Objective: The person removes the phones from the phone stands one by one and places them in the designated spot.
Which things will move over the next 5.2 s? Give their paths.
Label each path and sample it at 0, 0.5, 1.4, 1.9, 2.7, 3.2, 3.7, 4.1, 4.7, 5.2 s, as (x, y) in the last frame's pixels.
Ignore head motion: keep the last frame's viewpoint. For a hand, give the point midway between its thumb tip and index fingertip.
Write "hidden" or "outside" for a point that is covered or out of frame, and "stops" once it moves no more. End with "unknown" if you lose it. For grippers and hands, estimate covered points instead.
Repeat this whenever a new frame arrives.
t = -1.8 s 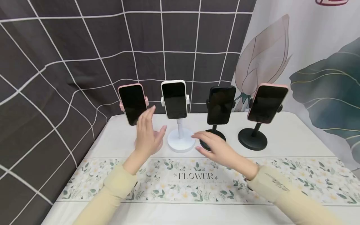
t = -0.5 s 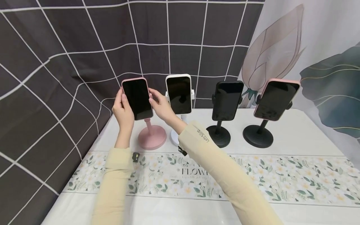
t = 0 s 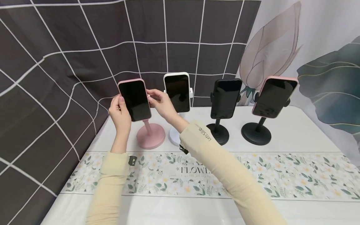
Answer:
phone in pink case: (135, 100) (135, 106) (175, 115) (197, 119) (212, 124) stops
pink phone stand: (147, 126) (147, 133) (183, 145) (196, 146) (207, 150) stops
left hand: (124, 95) (124, 98) (165, 110) (187, 115) (203, 118) (201, 117) (199, 120) (199, 118) (200, 123) (200, 126)
right hand: (148, 95) (150, 101) (194, 110) (214, 116) (230, 122) (230, 117) (202, 106) (196, 104) (199, 104) (201, 105)

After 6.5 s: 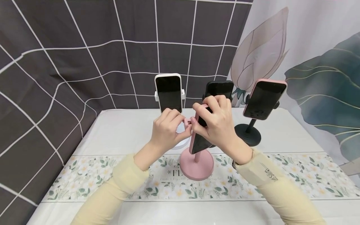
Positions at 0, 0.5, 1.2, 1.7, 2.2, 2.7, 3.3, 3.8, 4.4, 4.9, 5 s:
phone in pink case: (203, 128) (203, 130) (204, 133) (205, 134) (204, 136) (211, 142) (228, 148) (235, 154) (254, 168) (253, 173) (252, 173)
pink phone stand: (198, 155) (198, 156) (198, 157) (198, 156) (198, 149) (199, 145) stops
left hand: (188, 122) (191, 122) (195, 121) (196, 123) (195, 125) (195, 125) stops
right hand: (197, 110) (197, 112) (198, 116) (201, 117) (208, 123) (222, 141) (234, 140) (234, 135) (244, 146) (241, 154) (240, 153)

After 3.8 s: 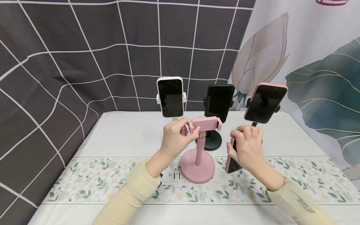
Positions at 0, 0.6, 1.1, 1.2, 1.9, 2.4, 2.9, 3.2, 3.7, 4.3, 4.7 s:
phone in pink case: (236, 156) (255, 171) (254, 177) stops
pink phone stand: (200, 148) (201, 148) (200, 148) (200, 148) (200, 147) (200, 147) (201, 147) (201, 146) (201, 147) (163, 149) (138, 137)
right hand: (235, 137) (245, 148) (242, 157) (241, 156) (242, 155) (236, 158) (235, 159) (233, 157) (220, 155) (216, 157) (217, 157)

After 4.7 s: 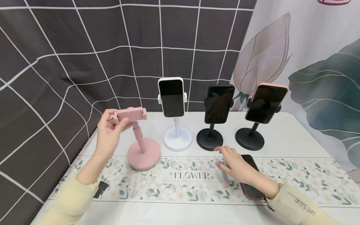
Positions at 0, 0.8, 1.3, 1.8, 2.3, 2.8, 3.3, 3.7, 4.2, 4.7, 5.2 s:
pink phone stand: (138, 135) (133, 119) stops
phone in white case: (172, 97) (172, 97) (172, 97) (172, 97) (172, 97) (172, 97) (172, 97) (173, 97) (174, 101) (182, 113) (194, 121)
white phone stand: (177, 123) (177, 123) (177, 123) (177, 123) (177, 123) (175, 122) (175, 123) (175, 124) (175, 129) (182, 142) (191, 149)
left hand: (125, 115) (121, 99) (122, 99) (125, 107) (149, 99) (160, 93) (162, 95) (163, 94) (163, 98) (169, 111) (180, 118)
right hand: (217, 157) (217, 157) (214, 154) (203, 141) (192, 116) (188, 97) (187, 97) (186, 97) (188, 101) (198, 113) (210, 121)

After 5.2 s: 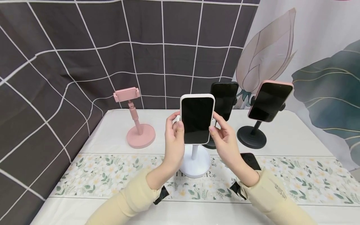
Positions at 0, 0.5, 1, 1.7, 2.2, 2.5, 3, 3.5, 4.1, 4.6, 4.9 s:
left hand: (183, 116) (184, 115) (184, 114) (188, 110) (187, 114) (187, 113) (186, 119) stops
right hand: (213, 120) (213, 120) (212, 118) (182, 105) (184, 100) (185, 98) (187, 99) (188, 101) stops

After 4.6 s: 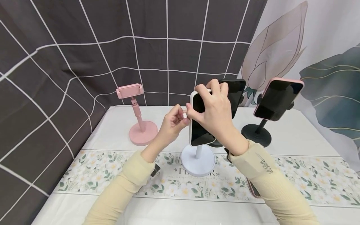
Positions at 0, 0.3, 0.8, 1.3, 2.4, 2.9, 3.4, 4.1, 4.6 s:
phone in white case: (202, 119) (203, 121) (204, 121) (204, 121) (204, 127) (209, 143) (252, 143) (278, 157) (285, 168)
white phone stand: (199, 149) (199, 150) (199, 151) hidden (199, 155) (195, 152) (200, 141) stops
right hand: (195, 97) (196, 99) (197, 100) (198, 101) (196, 107) (203, 126) (250, 123) (267, 136) (270, 146)

